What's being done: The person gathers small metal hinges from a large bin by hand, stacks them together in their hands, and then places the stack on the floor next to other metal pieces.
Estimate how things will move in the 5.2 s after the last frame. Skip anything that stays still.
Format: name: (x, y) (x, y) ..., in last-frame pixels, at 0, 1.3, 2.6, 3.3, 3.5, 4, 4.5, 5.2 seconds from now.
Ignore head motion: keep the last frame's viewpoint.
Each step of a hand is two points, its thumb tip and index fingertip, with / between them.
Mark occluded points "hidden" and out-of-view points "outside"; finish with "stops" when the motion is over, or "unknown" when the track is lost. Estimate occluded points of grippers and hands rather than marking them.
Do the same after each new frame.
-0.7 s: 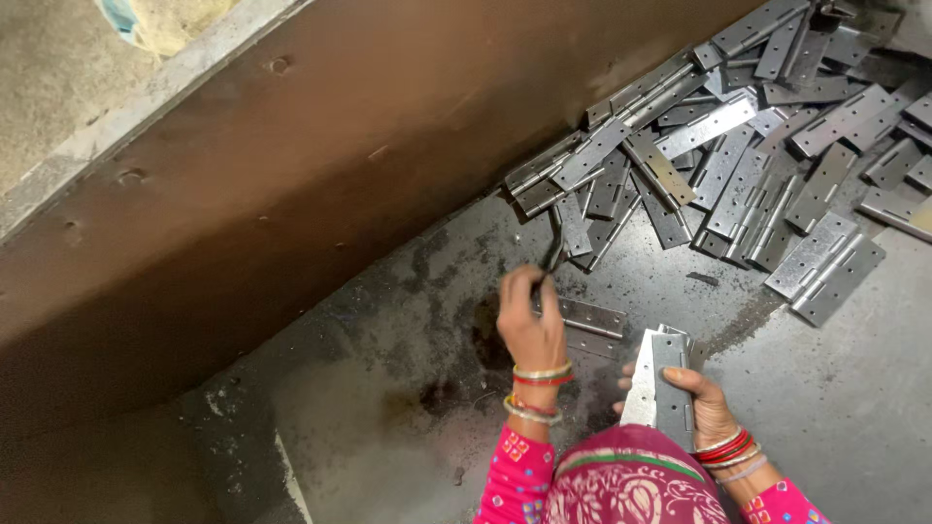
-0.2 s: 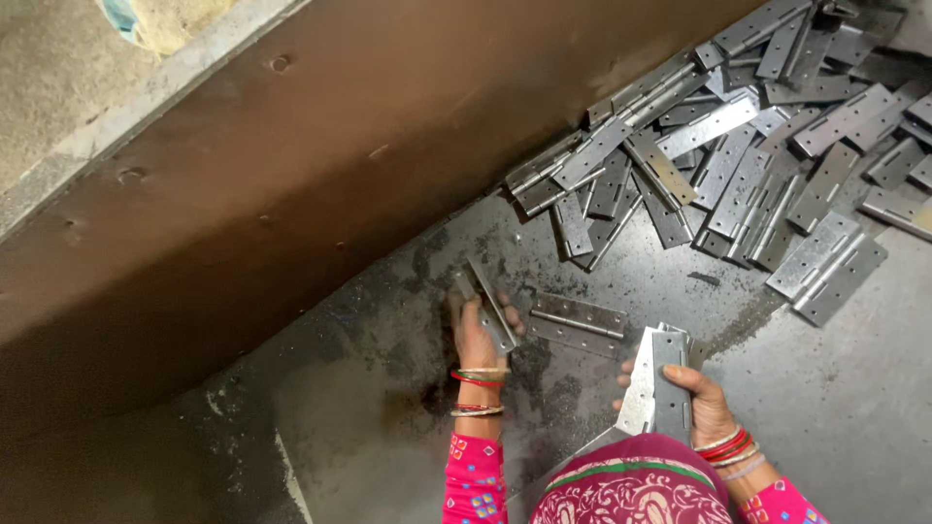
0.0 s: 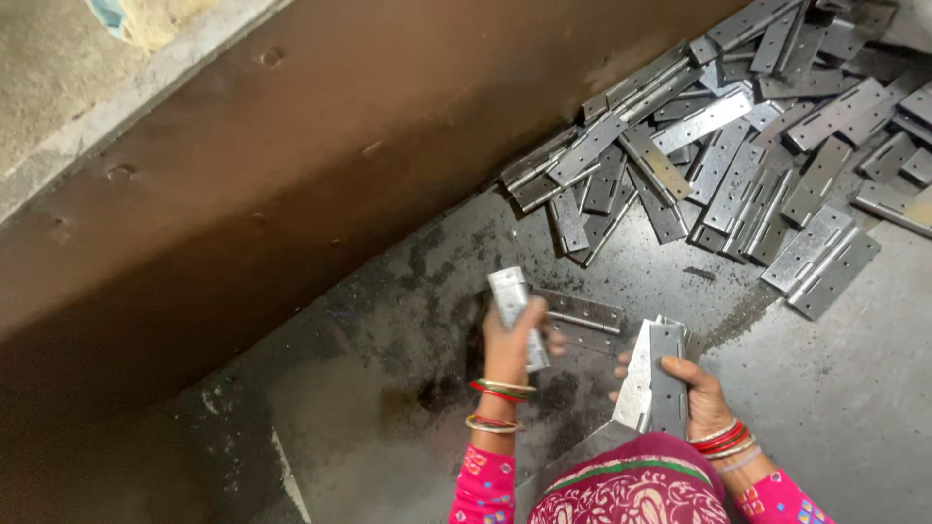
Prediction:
stack of metal hinges: (654, 377) (662, 380) (734, 374) (854, 352) (818, 366) (725, 357) (727, 366) (689, 361)
steel butt hinge: (577, 320) (533, 296) hidden (698, 343) (587, 343) (567, 329) (367, 344) (356, 365)
left hand: (523, 300)/(536, 301) (523, 315)/(521, 302) (596, 324)/(581, 307) (692, 360)/(682, 347) (588, 367)/(578, 356) (565, 345)/(554, 324) (379, 337)/(366, 334) (366, 371)/(352, 368)
right hand: (670, 363)/(638, 346) (672, 373)/(636, 348) (749, 363)/(710, 329) (875, 353)/(831, 308) (839, 361)/(802, 311) (740, 348)/(700, 312) (736, 354)/(698, 323) (688, 347)/(661, 315)

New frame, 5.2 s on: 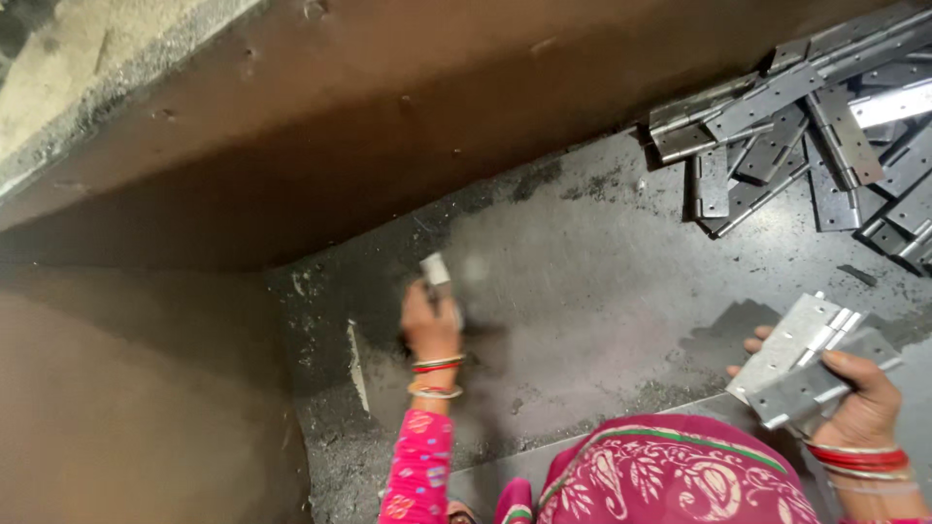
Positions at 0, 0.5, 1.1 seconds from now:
stack of metal hinges: (811, 367) (745, 369) (756, 375)
steel butt hinge: (438, 284) (548, 290) (565, 292)
left hand: (448, 291)/(436, 285) (546, 277)/(541, 270) (585, 290)/(573, 276)
right hand: (821, 351)/(788, 312) (757, 361)/(715, 329) (771, 365)/(731, 331)

